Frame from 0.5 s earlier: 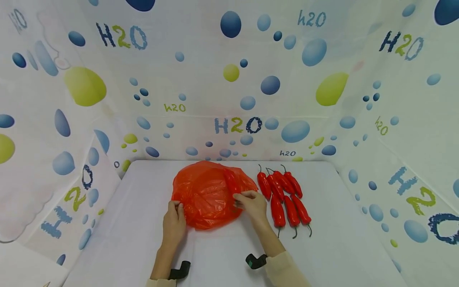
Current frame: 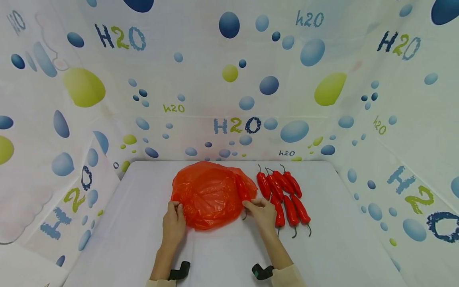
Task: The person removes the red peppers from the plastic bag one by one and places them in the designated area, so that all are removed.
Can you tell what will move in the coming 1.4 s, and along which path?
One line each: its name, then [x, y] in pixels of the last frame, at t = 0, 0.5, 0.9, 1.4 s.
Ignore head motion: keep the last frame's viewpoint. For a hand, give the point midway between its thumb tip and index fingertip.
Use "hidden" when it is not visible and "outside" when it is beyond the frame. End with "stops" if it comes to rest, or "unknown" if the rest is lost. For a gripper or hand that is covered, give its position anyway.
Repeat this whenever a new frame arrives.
red chili pepper: [243, 192] [253, 197] [260, 202] [266, 206]
right hand: [242, 200] [251, 207] [257, 211] [262, 215]

